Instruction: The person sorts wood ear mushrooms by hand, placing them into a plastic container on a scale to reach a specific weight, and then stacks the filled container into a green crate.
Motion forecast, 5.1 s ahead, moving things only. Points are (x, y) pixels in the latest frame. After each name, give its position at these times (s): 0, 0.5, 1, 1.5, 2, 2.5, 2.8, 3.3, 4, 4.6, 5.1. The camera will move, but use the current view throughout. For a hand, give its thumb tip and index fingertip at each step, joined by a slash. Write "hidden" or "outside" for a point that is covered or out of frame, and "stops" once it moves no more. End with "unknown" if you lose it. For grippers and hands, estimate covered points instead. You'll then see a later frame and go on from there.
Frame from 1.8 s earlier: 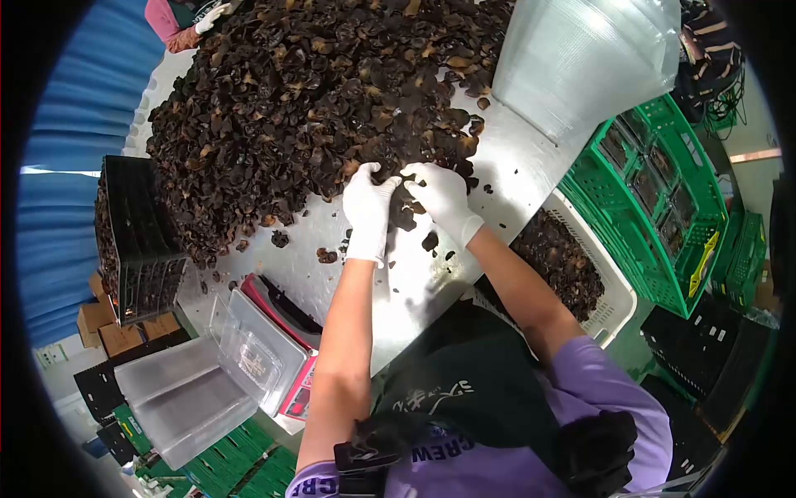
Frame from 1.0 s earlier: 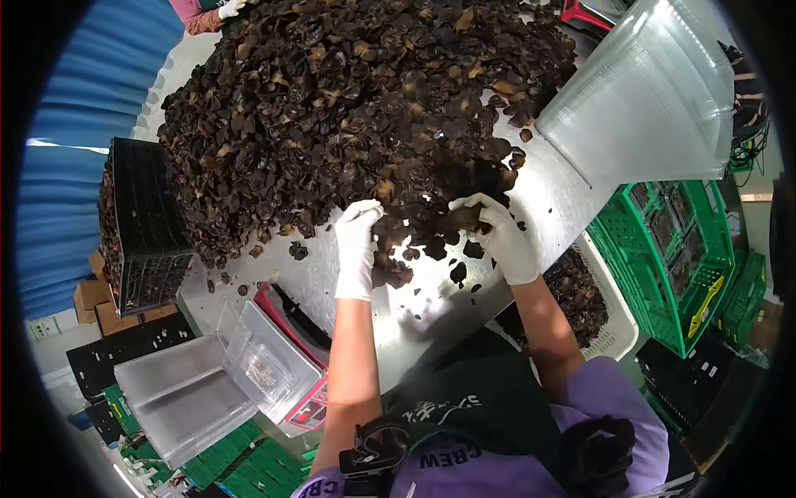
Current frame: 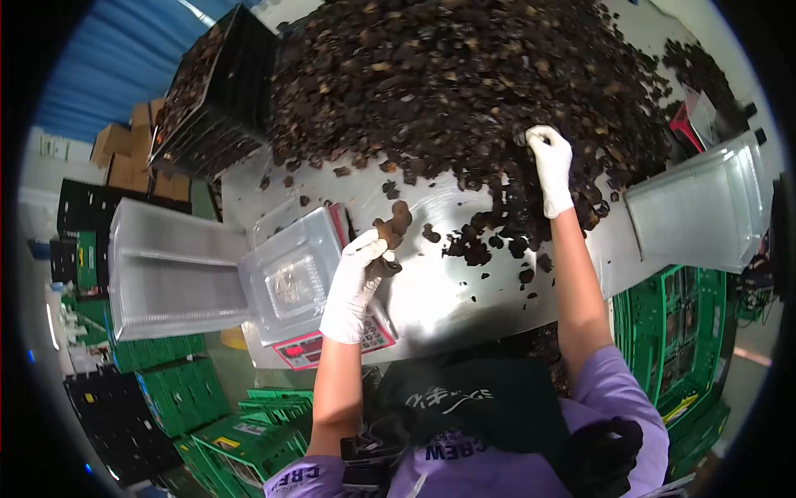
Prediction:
handful of wood ear mushrooms: (389, 237) (281, 286) (290, 286) (288, 292) (288, 292) (288, 292) (288, 292) (288, 292) (288, 292) (288, 292) hidden
wood ear mushroom piece: (525, 137) (304, 277) hidden hidden hidden hidden hidden hidden hidden hidden hidden
handful of wood ear mushrooms: hidden hidden hidden (432, 239) (424, 193) (456, 151) (449, 139) (442, 140) (453, 149) (342, 222) (268, 285)
small clump of dark wood ear mushrooms: hidden hidden hidden hidden hidden hidden hidden (514, 152) (523, 138) hidden hidden
wood ear mushroom piece: hidden hidden hidden hidden hidden hidden hidden hidden hidden (465, 125) (293, 264)
left hand: (382, 243)/(391, 231) (276, 297)/(268, 289) (283, 298)/(270, 285) (430, 239)/(432, 230) (419, 182)/(430, 180) (458, 152)/(454, 150) (453, 142)/(452, 125) (444, 125)/(441, 125) (464, 149)/(456, 148) (340, 223)/(341, 212) (257, 285)/(253, 280)
right hand: (526, 137)/(525, 139) (304, 282)/(308, 276) (451, 220)/(445, 205) (514, 232)/(516, 221) (486, 156)/(498, 152) (486, 177)/(497, 165) (483, 142)/(489, 131) (514, 140)/(510, 142) (528, 129)/(517, 124) (464, 128)/(460, 125) (302, 260)/(297, 251)

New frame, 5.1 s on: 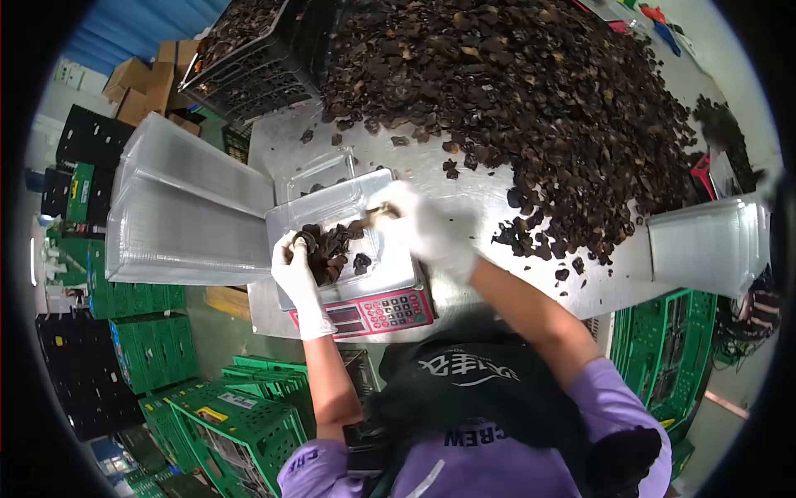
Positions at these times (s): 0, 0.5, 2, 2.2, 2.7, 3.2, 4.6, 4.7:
handful of wood ear mushrooms: (311, 242) (345, 247) hidden hidden hidden hidden hidden hidden
handful of wood ear mushrooms: hidden hidden (488, 189) (492, 172) (510, 158) (476, 137) (312, 261) (302, 261)
few brown wood ear mushrooms: hidden hidden hidden hidden hidden (536, 121) (443, 218) (406, 226)
left hand: (299, 240)/(294, 233) (343, 260)/(342, 245) (476, 171)/(481, 172) (489, 160)/(490, 158) (509, 152)/(503, 157) (463, 120)/(468, 121) (304, 252)/(308, 238) (292, 256)/(293, 245)
right hand: (381, 216)/(376, 206) (473, 224)/(481, 194) (508, 195)/(515, 186) (537, 211)/(536, 208) (553, 185)/(551, 184) (526, 123)/(530, 124) (443, 223)/(441, 215) (409, 232)/(406, 225)

